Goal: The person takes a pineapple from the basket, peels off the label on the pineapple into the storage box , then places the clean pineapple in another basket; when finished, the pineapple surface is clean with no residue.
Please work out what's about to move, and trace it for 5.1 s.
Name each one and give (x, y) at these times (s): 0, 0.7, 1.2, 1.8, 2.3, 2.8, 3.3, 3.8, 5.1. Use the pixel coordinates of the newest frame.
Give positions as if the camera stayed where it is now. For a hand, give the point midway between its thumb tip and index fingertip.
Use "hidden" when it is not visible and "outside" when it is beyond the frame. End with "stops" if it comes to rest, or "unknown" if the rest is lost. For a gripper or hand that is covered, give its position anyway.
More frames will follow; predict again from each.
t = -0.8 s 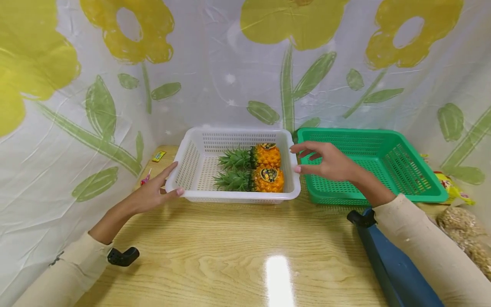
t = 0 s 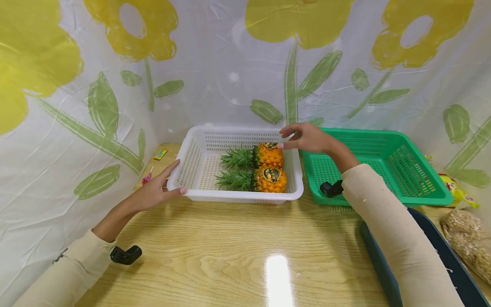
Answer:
right hand: (273, 140) (261, 134) (254, 142) (256, 148) (258, 151) (257, 152) (257, 152) (257, 152) (254, 147)

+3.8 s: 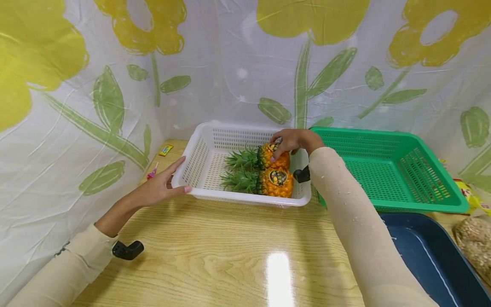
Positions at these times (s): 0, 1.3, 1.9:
small pineapple with green crown: (267, 156) (266, 151) (267, 145)
round black and gold label: (276, 143) (272, 140) (277, 133)
right hand: (263, 151) (261, 146) (262, 139)

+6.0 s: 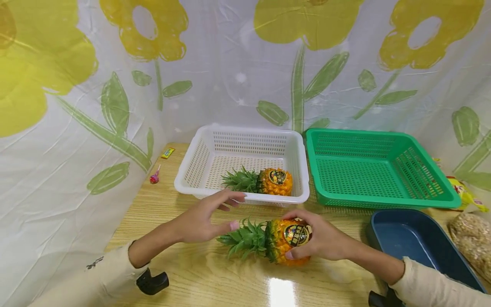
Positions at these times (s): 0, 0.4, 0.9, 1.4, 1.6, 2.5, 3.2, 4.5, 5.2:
round black and gold label: (296, 235) (293, 236) (292, 237) (292, 236) (292, 236) (291, 234) (291, 234) (296, 227) (315, 229)
left hand: (237, 208) (256, 222) (259, 232) stops
right hand: (277, 234) (274, 234) (273, 235) (273, 234) (273, 234) (288, 223) (290, 228) (294, 220) (311, 221)

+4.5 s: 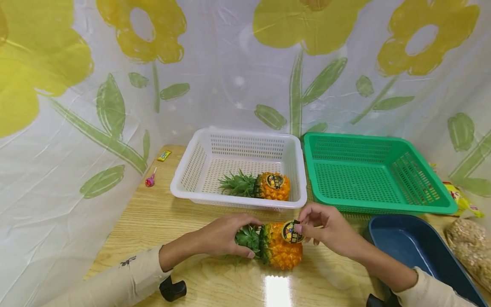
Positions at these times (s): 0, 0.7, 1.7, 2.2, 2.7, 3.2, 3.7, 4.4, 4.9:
round black and gold label: (293, 232) (312, 234) (347, 233) (377, 233) (390, 235) (388, 243) (384, 246) stops
right hand: (292, 225) (309, 226) (342, 222) (371, 220) (381, 223) (382, 233) (377, 237) (377, 232) (382, 222)

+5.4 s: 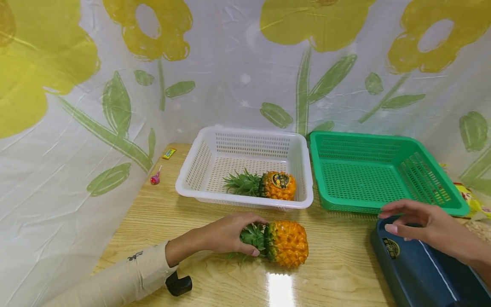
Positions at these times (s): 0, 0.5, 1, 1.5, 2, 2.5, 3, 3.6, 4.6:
small pineapple with green crown: (276, 242) (276, 243) (276, 244) (277, 244) (276, 243) (276, 244) (277, 242) (294, 239) (324, 225)
right hand: (374, 214) (332, 210) (298, 218) (281, 228) (271, 231) (269, 237) (270, 238) (289, 232) (321, 215)

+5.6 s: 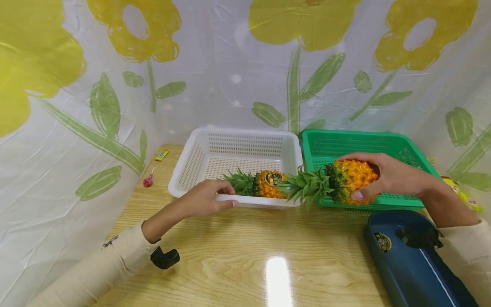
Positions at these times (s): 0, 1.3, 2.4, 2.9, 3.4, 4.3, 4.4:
small pineapple with green crown: (341, 182) (369, 148) (364, 160) (359, 160) stops
right hand: (338, 177) (367, 142) (360, 154) (354, 155) (353, 156) (355, 151) (355, 151)

